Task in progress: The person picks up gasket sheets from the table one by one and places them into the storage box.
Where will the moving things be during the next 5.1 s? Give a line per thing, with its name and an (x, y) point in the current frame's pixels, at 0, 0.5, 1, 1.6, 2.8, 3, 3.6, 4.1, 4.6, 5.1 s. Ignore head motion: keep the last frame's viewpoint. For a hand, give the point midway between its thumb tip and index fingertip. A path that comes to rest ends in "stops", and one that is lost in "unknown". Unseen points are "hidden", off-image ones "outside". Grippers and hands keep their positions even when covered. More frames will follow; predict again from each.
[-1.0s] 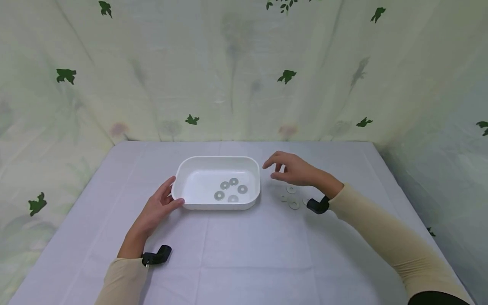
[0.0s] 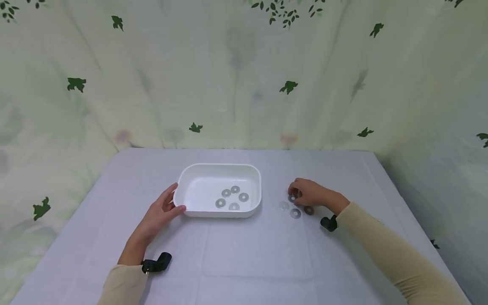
silver metal washer: (294, 197) (292, 196) (289, 177) (247, 167) (214, 176) (214, 175) (218, 189) stops
right hand: (284, 199) (283, 198) (280, 180) (237, 170) (205, 178) (205, 176) (243, 168) (294, 193) (305, 208) (301, 208)

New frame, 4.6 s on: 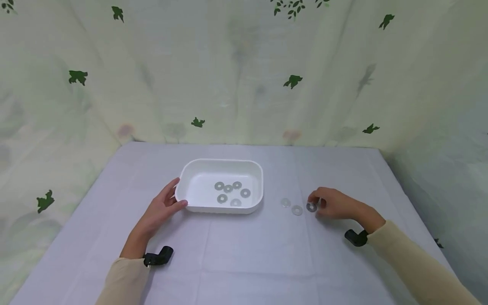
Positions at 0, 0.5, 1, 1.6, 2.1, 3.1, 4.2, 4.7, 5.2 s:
silver metal washer: (311, 207) (312, 205) (311, 204) (308, 203) (303, 180) (237, 172) (207, 187) (208, 189) (209, 199)
right hand: (307, 206) (303, 206) (303, 206) (299, 205) (292, 183) (229, 173) (198, 190) (199, 191) (216, 181)

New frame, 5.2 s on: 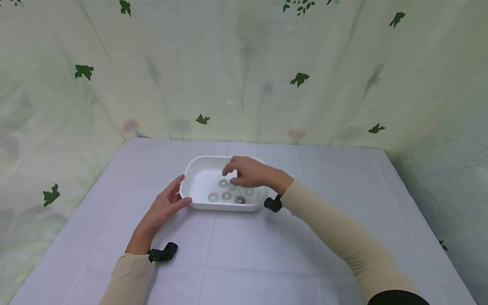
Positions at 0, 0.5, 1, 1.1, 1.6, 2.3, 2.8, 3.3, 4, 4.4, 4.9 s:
silver metal washer: (291, 201) (291, 201) (291, 201) (291, 201) (292, 199) (290, 198) (290, 198) (287, 172) (239, 161) (220, 168) (209, 172)
right hand: (221, 179) (260, 178) (284, 192) (285, 194) (281, 200) (282, 201) (281, 200) (276, 174) (231, 162) (210, 169) (200, 174)

